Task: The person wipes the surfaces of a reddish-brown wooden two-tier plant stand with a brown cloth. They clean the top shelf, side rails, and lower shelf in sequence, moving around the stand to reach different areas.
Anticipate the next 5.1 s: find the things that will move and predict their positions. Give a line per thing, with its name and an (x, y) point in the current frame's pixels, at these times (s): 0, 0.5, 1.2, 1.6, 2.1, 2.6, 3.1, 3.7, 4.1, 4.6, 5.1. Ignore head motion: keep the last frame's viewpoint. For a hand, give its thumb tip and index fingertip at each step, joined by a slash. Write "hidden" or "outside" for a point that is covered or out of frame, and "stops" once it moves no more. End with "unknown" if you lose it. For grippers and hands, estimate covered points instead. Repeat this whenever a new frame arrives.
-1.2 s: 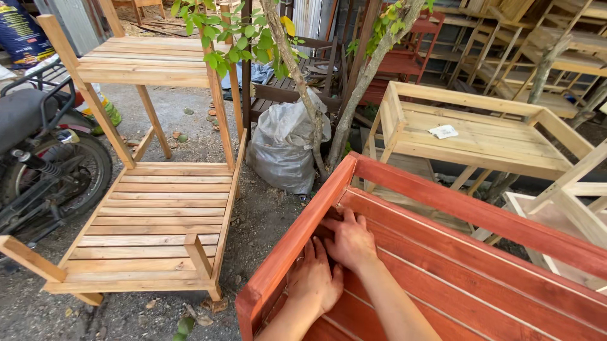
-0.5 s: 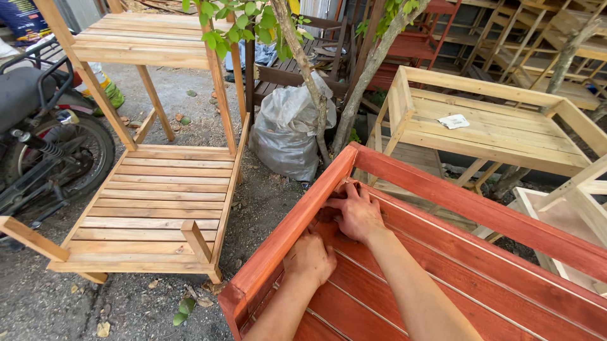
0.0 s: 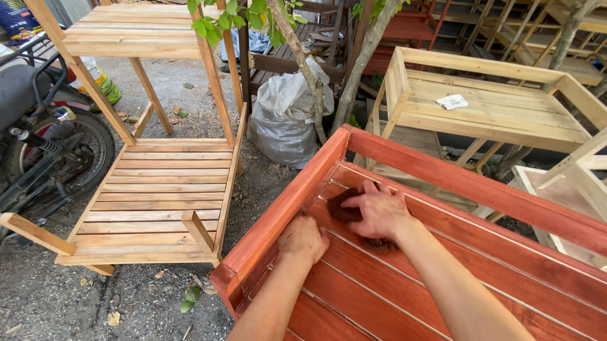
brown cloth: (353, 212) (378, 207) (365, 206) (366, 208) (368, 204) (373, 211) (374, 215) outside (507, 313) (406, 281) (403, 268)
left hand: (322, 229)/(303, 226) (330, 231)/(315, 232) (327, 230)/(301, 209) (329, 227)/(309, 230) (321, 239)/(313, 234) (331, 226)/(317, 227) (323, 229)/(313, 229) (344, 232)/(330, 207) (376, 274)/(368, 240) (375, 310)/(363, 274) (297, 319)/(276, 279)
right hand: (351, 226)/(344, 206) (328, 194)/(331, 191) (323, 195)/(326, 176) (327, 194)/(325, 176) (333, 199)/(340, 179) (345, 177)/(350, 176) (364, 240)/(370, 215) outside (478, 318)/(500, 305) (394, 304)/(405, 276) (389, 286)/(401, 258)

